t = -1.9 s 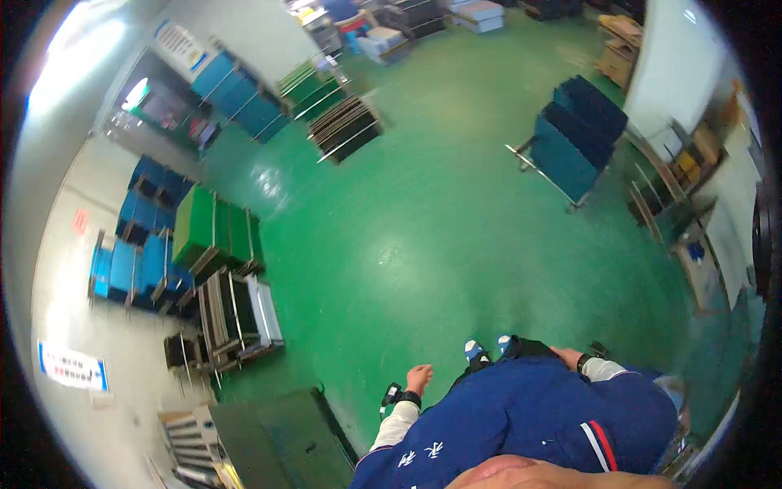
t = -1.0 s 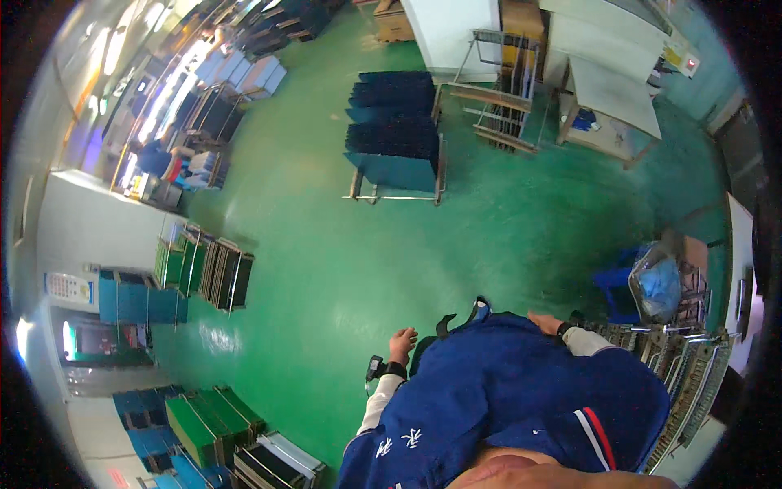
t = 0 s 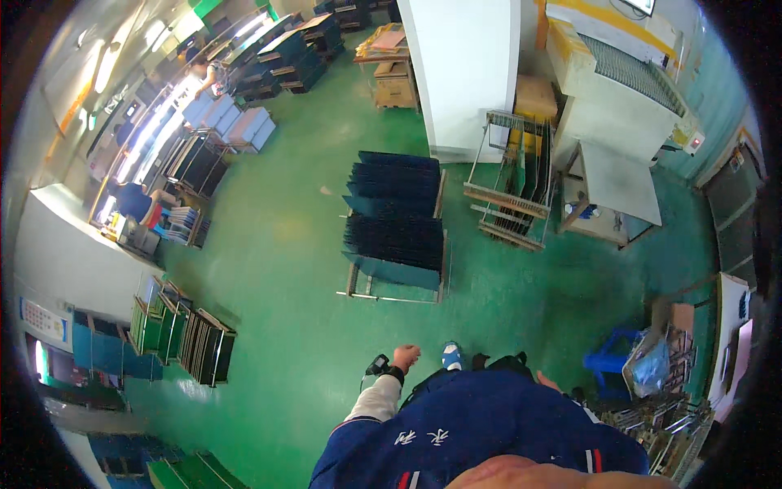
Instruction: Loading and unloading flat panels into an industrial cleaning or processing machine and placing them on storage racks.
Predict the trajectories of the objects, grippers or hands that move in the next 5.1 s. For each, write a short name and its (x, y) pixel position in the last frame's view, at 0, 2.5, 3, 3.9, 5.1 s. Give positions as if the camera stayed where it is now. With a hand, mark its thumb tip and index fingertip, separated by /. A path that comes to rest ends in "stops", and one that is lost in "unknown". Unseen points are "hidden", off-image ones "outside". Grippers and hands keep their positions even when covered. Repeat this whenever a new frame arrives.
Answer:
metal rack with green panels: (511, 165) (524, 128) (526, 125) (530, 142) (628, 135)
left hand: (419, 346)/(420, 349) (502, 93)/(498, 94) (520, 81)/(516, 85) (512, 90)/(506, 93) (583, 107)/(586, 111)
right hand: (541, 372)/(528, 383) (539, 170)/(536, 179) (536, 166)/(533, 170) (547, 179)/(544, 181) (664, 140)/(661, 144)

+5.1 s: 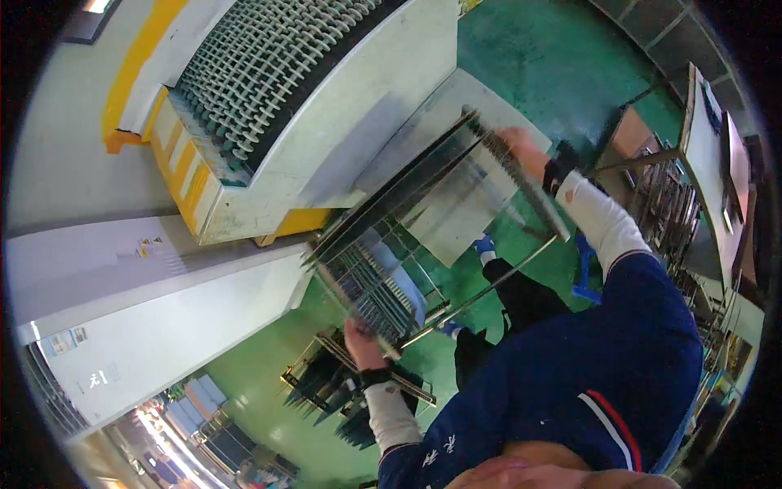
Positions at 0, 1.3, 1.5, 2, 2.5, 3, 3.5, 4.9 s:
metal rack with green panels: (430, 226) (446, 142) (450, 144) (459, 160) (481, 164) stops
left hand: (345, 323)/(354, 326) (392, 229)/(401, 236) (397, 234)/(404, 241) (441, 355)/(445, 353) (466, 368)/(469, 372) (487, 327)/(489, 326) (531, 311)/(535, 310) (499, 322)/(502, 320)
right hand: (494, 133)/(495, 142) (522, 113)/(524, 101) (513, 178)/(512, 162) (515, 224)/(511, 212) (492, 221)/(489, 209) (478, 153)/(470, 138) (480, 136)/(468, 126) (475, 138)/(462, 122)

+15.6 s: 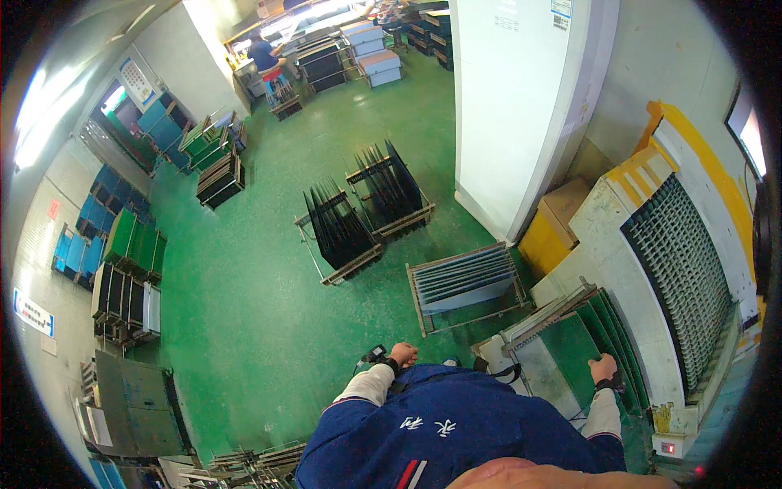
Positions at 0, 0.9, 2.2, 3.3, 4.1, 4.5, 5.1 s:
left hand: (417, 349)/(416, 351) (418, 350)/(416, 351) (418, 349)/(416, 352) (418, 352)/(416, 353) (418, 350)/(417, 352) (423, 351)/(422, 354) (442, 364)/(438, 363)

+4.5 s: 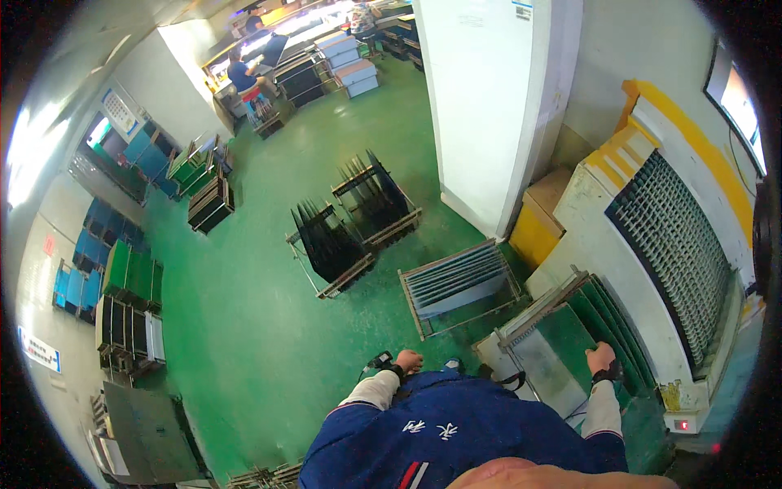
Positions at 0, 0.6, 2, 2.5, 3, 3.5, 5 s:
left hand: (422, 356)/(422, 358) (442, 366)/(438, 366) (447, 346)/(447, 341) (445, 348)/(443, 344) (442, 358)/(444, 353) (432, 355)/(433, 354) (461, 351)/(459, 342)
right hand: (589, 353)/(599, 346) (587, 353)/(595, 351) (586, 339)/(589, 345) (584, 338)/(586, 341) (588, 337)/(589, 344) (582, 337)/(587, 338) (581, 336)/(586, 336)

